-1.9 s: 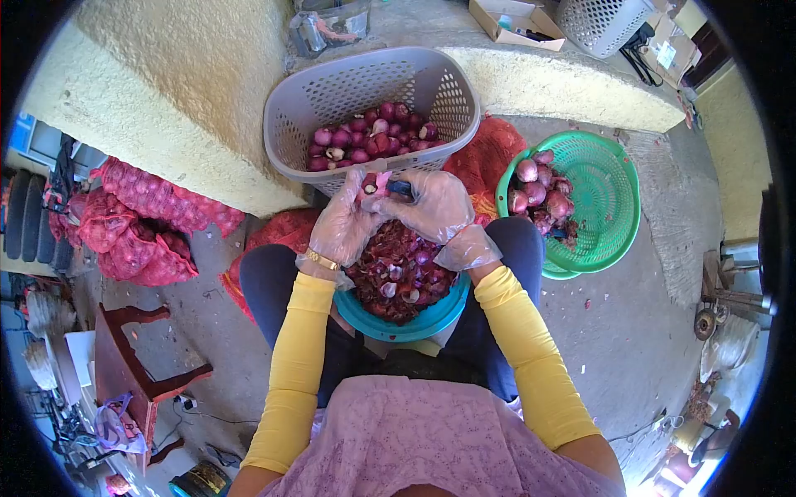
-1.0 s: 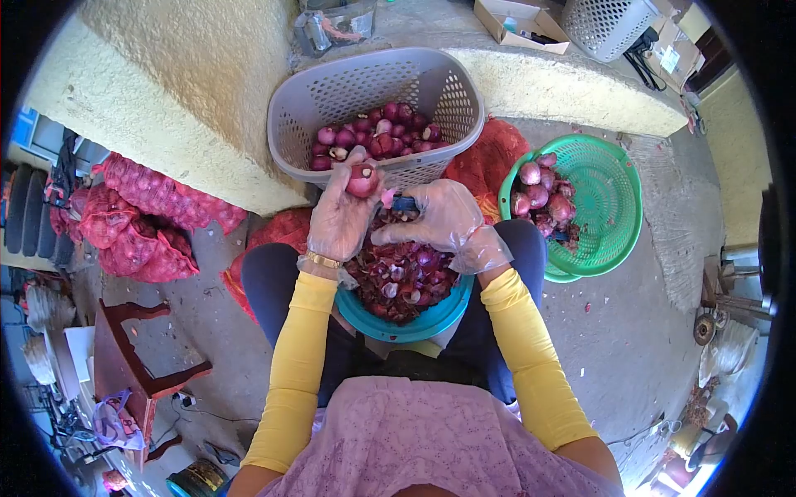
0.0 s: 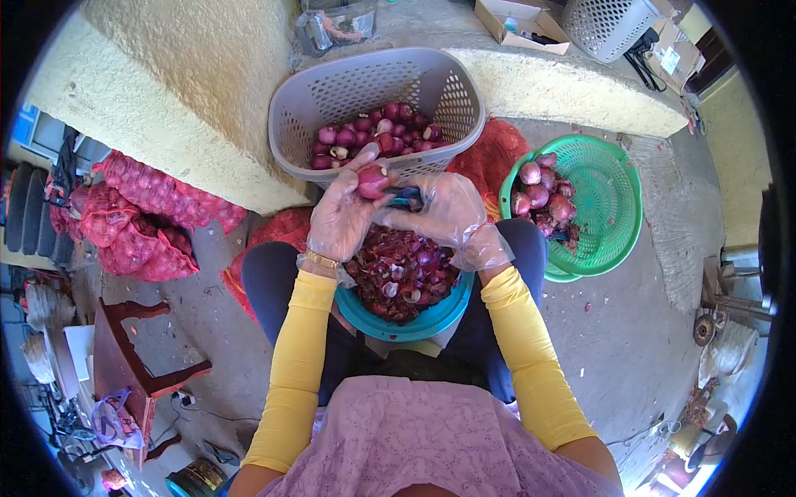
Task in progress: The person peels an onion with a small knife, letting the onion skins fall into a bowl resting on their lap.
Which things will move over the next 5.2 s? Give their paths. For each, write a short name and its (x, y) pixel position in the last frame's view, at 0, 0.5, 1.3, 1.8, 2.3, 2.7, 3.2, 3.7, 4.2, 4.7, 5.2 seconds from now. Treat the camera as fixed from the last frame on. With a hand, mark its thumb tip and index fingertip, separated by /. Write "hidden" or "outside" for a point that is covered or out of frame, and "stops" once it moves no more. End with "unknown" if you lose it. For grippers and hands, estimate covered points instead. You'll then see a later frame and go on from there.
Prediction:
small blue-handled knife: (405, 195) (410, 188) (408, 192) (407, 202) (413, 180) (408, 188) (407, 188) (407, 191) (406, 197) (407, 199) (404, 192)
left hand: (353, 176)/(370, 150) (350, 170)/(381, 160) (358, 174)/(383, 160) (364, 178)/(388, 165) (357, 172)/(380, 153) (353, 169)/(387, 162) (351, 167)/(386, 160) (355, 168)/(388, 166) (357, 169)/(383, 174) (345, 166)/(371, 168) (346, 167)/(371, 162)
right hand: (384, 223)/(393, 188) (389, 207)/(399, 181) (386, 210)/(392, 180) (386, 216)/(416, 211) (392, 203)/(408, 181) (386, 209)/(399, 184) (385, 208)/(395, 183) (383, 204)/(397, 193) (385, 208)/(403, 204) (384, 220)/(397, 199) (382, 210)/(394, 188)

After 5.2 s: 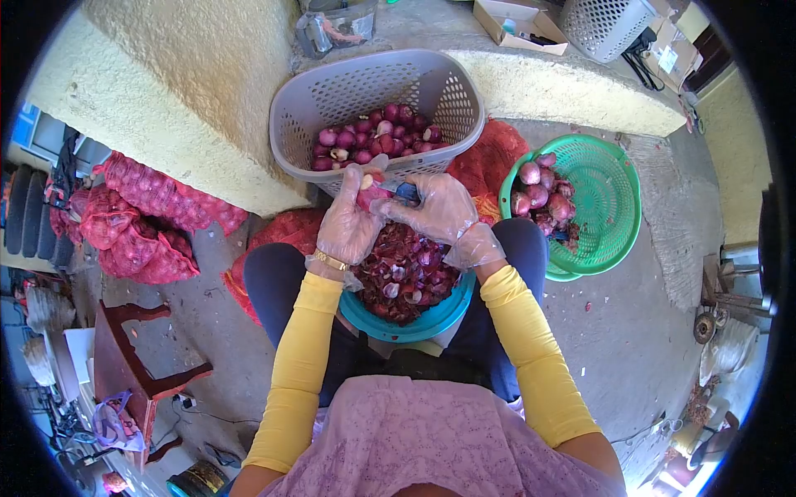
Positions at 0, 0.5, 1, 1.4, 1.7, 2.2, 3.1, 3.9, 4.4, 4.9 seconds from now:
small blue-handled knife: (405, 193) (403, 197) (403, 189) (404, 195) (410, 187) (408, 188) (409, 188) (404, 191) (401, 202) (398, 222)
right hand: (384, 210)/(395, 188) (382, 213)/(396, 195) (382, 204)/(395, 193) (384, 199)/(397, 192) (382, 203)/(395, 184) (388, 193)/(394, 184) (385, 204)/(401, 179) (380, 204)/(393, 181) (380, 215)/(405, 205) (380, 240)/(399, 222)

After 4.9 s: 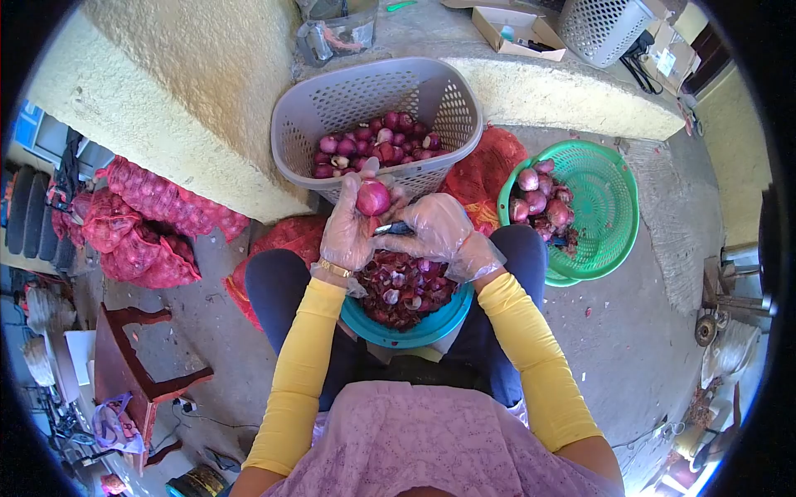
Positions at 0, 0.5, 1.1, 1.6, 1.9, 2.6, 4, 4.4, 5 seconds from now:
small glossy purple onion: (373, 198) (368, 195) (356, 190) (345, 186) (360, 187) (370, 192) (359, 194) stops
small blue-handled knife: (397, 229) (409, 190) (393, 189) (383, 186) (402, 196) (406, 209) (402, 226) (407, 188) (394, 195)
left hand: (344, 178)/(373, 167) (359, 195)/(363, 163) (355, 207)/(349, 162) (348, 202)/(336, 159) (369, 207)/(353, 163) (357, 202)/(363, 160) (334, 181)/(353, 163) (333, 183)/(357, 170) (332, 183)/(358, 163)
right hand: (379, 246)/(398, 228) (382, 205)/(400, 191) (371, 205)/(391, 199) (360, 197)/(371, 184) (379, 203)/(392, 197) (383, 223)/(401, 210) (384, 248)/(405, 230) (380, 229)/(396, 185) (372, 205)/(379, 189)

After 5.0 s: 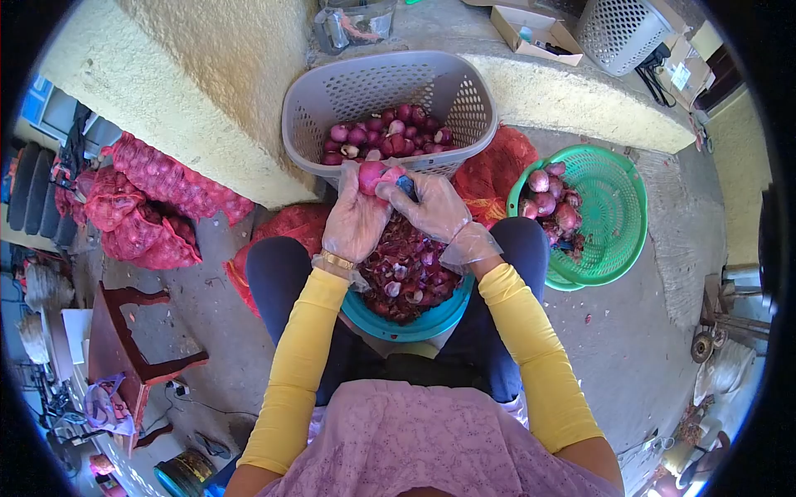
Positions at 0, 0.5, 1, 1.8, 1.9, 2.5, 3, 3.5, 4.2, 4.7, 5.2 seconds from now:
small glossy purple onion: (373, 178) (367, 178) (350, 175) (376, 188) (377, 189) (379, 191) (382, 185) (375, 183) (383, 181) stops
small blue-handled knife: (405, 185) (403, 216) (408, 208) (406, 186) (406, 186) (404, 196) (406, 210) (407, 218) (418, 178) (417, 174) (422, 170)
left hand: (343, 169)/(371, 151) (339, 165)/(365, 152) (325, 163)/(347, 145) (365, 184)/(380, 159) (366, 183)/(381, 160) (367, 180)/(378, 163) (370, 175)/(377, 159) (358, 169)/(372, 153) (370, 177)/(376, 154) (380, 181)/(384, 159) (371, 173)/(383, 160)
right hand: (382, 194)/(390, 179) (388, 231)/(401, 220) (392, 246)/(415, 218) (384, 203)/(401, 190) (385, 203)/(402, 191) (386, 205)/(407, 200) (389, 229)/(413, 214) (394, 251)/(407, 224) (395, 204)/(405, 171) (398, 195)/(401, 172) (403, 187)/(403, 176)

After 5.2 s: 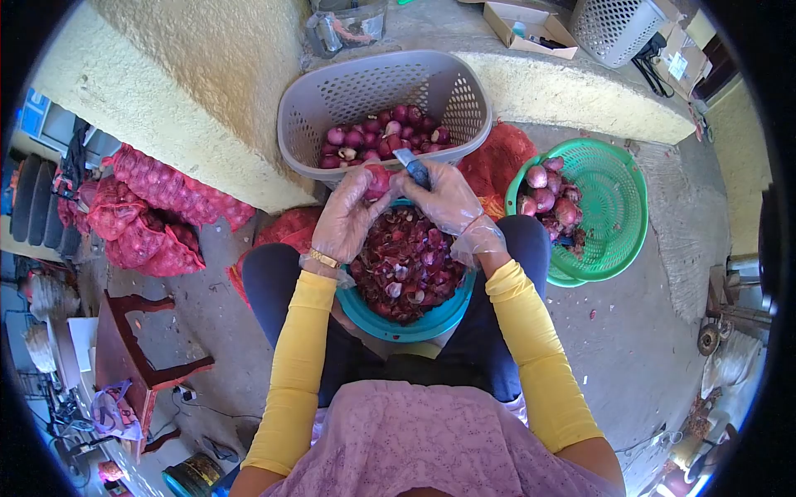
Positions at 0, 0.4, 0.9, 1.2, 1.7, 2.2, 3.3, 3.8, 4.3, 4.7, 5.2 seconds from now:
small glossy purple onion: (376, 181) (377, 182) (372, 183) (352, 173) (356, 175) (359, 172) hidden hidden hidden hidden hidden
small blue-handled knife: (415, 170) (409, 174) (439, 155) (418, 193) (418, 176) (410, 206) (419, 201) (533, 148) (527, 189) (537, 200) (540, 209)
left hand: (363, 175)/(376, 162) (368, 179)/(374, 162) (379, 197)/(370, 157) (346, 184)/(351, 151) (362, 186)/(350, 150) (368, 185)/(354, 151) (360, 159)/(380, 153) (358, 163)/(375, 158) stops
right hand: (397, 188)/(397, 177) (393, 184)/(395, 178) (420, 162)/(413, 175) (400, 216)/(403, 201) (410, 193)/(414, 192) (418, 222)/(416, 209) (419, 218)/(425, 208) (515, 157)/(523, 156) (522, 210)/(532, 170) (524, 216)/(543, 174) (525, 223)/(536, 193)

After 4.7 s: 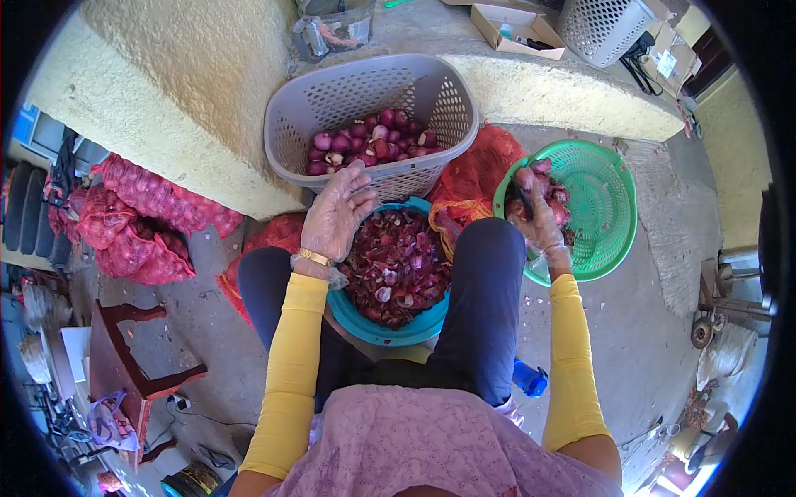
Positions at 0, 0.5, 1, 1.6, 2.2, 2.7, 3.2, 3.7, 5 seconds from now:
small blue-handled knife: (525, 203) (529, 211) (512, 203) (565, 159) (412, 177) (400, 161) (394, 178) (389, 188) (380, 210)
large reddish onion: (515, 209) (515, 209) (514, 211) (533, 169) (374, 187) (349, 196) (359, 200) (360, 203) (357, 220)
left hand: (345, 173)/(360, 166) (347, 175)/(362, 167) (344, 175)/(361, 169) (356, 177)/(371, 163) (351, 177)/(377, 165) (320, 168)/(365, 172) (340, 172)/(379, 180) (344, 173)/(373, 180) (360, 188)/(375, 202)
right hand: (512, 218)/(531, 176) (513, 225)/(524, 195) (508, 219)/(516, 185) (536, 165)/(534, 157) (379, 189)/(396, 160) (407, 170)/(402, 170) (372, 219)/(378, 176) (371, 224)/(371, 177) (368, 241)/(399, 209)

